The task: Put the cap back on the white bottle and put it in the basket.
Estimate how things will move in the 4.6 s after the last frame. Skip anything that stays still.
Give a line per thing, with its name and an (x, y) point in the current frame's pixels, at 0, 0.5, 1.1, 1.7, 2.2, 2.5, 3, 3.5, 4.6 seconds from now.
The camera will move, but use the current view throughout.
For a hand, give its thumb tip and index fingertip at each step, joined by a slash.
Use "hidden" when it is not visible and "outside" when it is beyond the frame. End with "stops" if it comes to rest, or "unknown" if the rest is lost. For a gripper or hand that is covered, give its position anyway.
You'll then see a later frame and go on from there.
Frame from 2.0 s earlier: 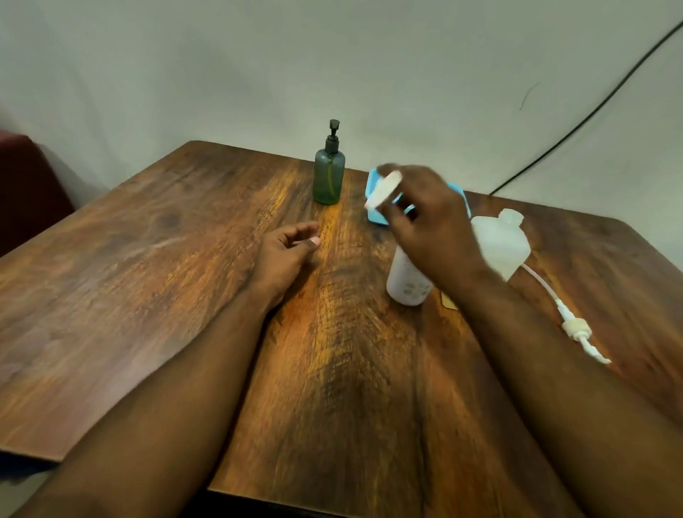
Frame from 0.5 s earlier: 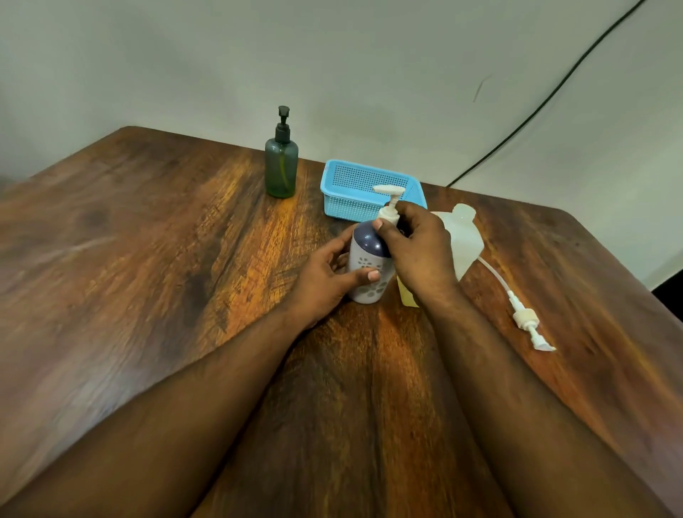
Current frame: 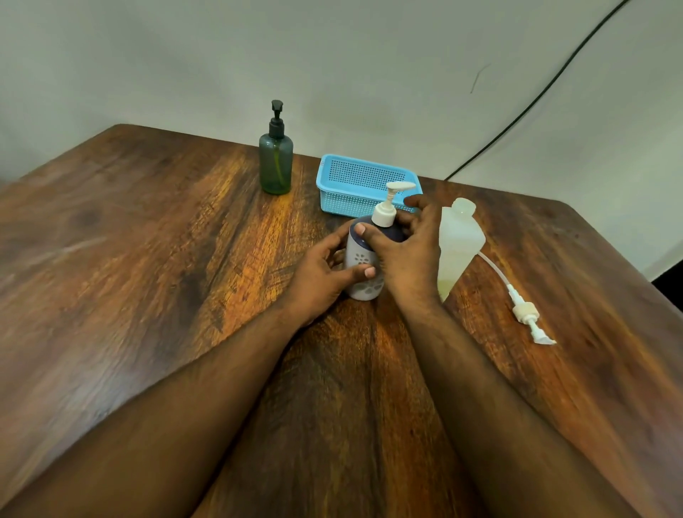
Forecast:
white floral bottle with navy top: (366, 260) (365, 259) (350, 256) (345, 259) (347, 253) (388, 136) (415, 137) (401, 178) (395, 181)
white pump cap: (385, 208) (385, 210) (366, 203) (364, 207) (362, 195) (427, 56) (437, 77) (413, 138) hidden
left hand: (370, 274)/(359, 225) (369, 274)/(359, 223) (349, 272)/(343, 223) (348, 283)/(341, 227) (360, 273)/(340, 208) (375, 225)/(344, 159) (369, 261)/(363, 235) (371, 262)/(361, 232) (275, 235)/(247, 190)
right hand: (359, 224)/(399, 199) (362, 222)/(395, 217) (343, 215)/(372, 190) (338, 206)/(372, 184) (338, 196)/(345, 197) (390, 67)/(405, 90) (409, 93)/(435, 104) (393, 151)/(409, 156) (298, 106)/(329, 82)

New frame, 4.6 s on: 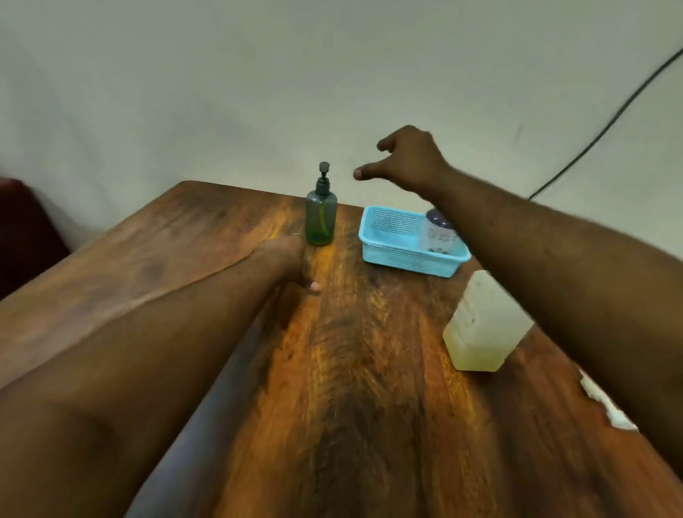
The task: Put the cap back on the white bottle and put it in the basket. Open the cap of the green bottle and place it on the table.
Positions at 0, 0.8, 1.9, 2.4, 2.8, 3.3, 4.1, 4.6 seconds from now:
green bottle: (320, 218) (320, 218) (415, 334) (395, 329) stops
dark green pump cap with yellow tube: (322, 184) (323, 184) (428, 292) (410, 283) (408, 284) (411, 287) (411, 282) (406, 282)
left hand: (321, 289)/(296, 244) (319, 299)/(285, 275) (422, 351)/(416, 282) (403, 351)/(394, 280) (390, 354)/(389, 297) (393, 354)/(393, 294) stops
right hand: (349, 173)/(378, 148) (305, 204)/(328, 196) (414, 326)/(436, 289) (398, 292)/(413, 282) (413, 292)/(409, 271) (406, 299)/(422, 269) (403, 288)/(418, 258) (412, 285)/(405, 256)

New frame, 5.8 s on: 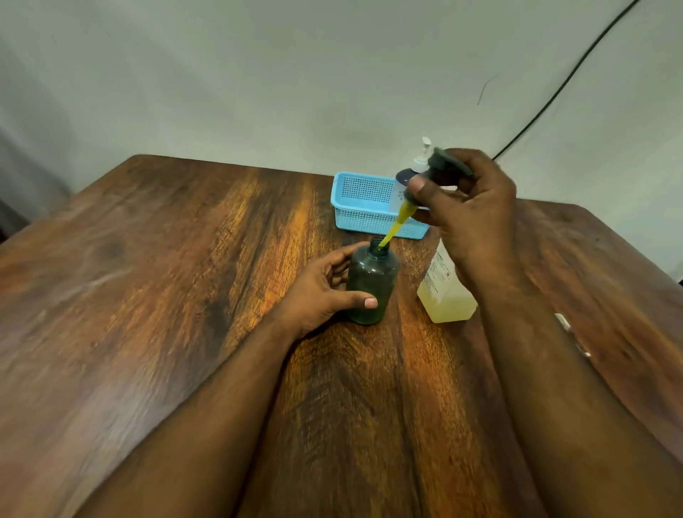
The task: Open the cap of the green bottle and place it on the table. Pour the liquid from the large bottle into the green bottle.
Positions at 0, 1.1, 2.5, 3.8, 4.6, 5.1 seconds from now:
dark green pump cap with yellow tube: (418, 190) (304, 296) (299, 317) stops
large translucent refill bottle: (448, 283) (448, 283) (448, 283) (482, 255) (444, 243) (447, 240)
left hand: (368, 307)/(367, 250) (224, 223)/(223, 216) (359, 245)/(345, 208) (391, 256)/(372, 217) (394, 262)/(371, 229) (392, 263)/(369, 226)
right hand: (413, 181)/(428, 160) (305, 310)/(293, 292) (415, 297)/(418, 256) (450, 269)/(511, 226) (442, 274)/(451, 211) (446, 271)/(449, 207)

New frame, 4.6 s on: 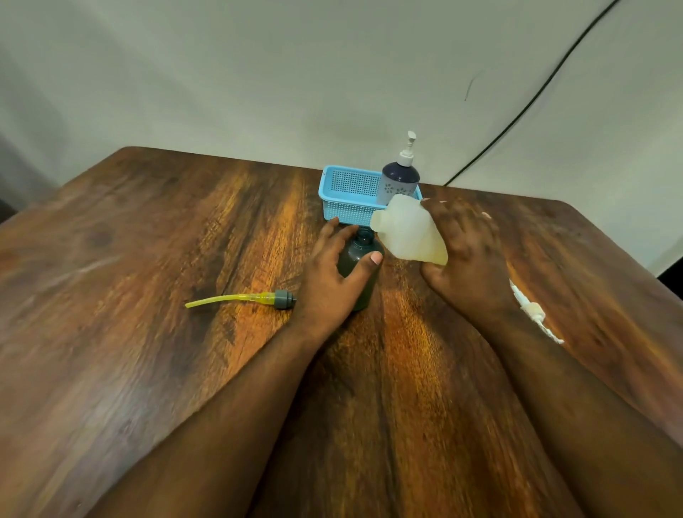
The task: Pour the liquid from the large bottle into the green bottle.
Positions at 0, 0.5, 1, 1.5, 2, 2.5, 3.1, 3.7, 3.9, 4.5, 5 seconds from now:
large translucent refill bottle: (422, 232) (424, 228) (426, 225) (427, 224) stops
right hand: (422, 263)/(430, 202) (426, 260)/(429, 198) (428, 258)/(426, 196) (433, 255)/(425, 193) (432, 256)/(425, 193) (434, 254)/(425, 193) stops

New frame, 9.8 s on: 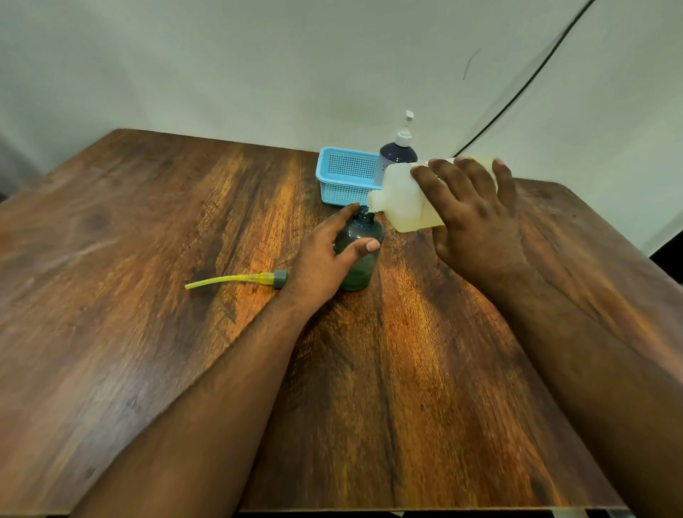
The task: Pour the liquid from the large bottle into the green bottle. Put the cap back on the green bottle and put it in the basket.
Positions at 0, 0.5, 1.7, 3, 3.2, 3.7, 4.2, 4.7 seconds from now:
dark green pump cap with yellow tube: (279, 279) (279, 279) (279, 279) (281, 283) (289, 294) (312, 269) (452, 146) (418, 136)
large translucent refill bottle: (426, 195) (427, 205) (434, 236) stops
left hand: (373, 235)/(350, 196) (373, 235)/(349, 195) (377, 237)/(351, 196) (239, 202)/(239, 190) (227, 189)/(231, 176) (225, 199)/(229, 189) (361, 231)/(341, 201) (359, 239)/(345, 207)
right hand: (437, 225)/(424, 167) (430, 238)/(429, 176) (408, 250)/(464, 217) (295, 275)/(285, 267) (300, 272)/(297, 263) (326, 281)/(319, 253) (463, 123)/(468, 75) (438, 116)/(438, 73)

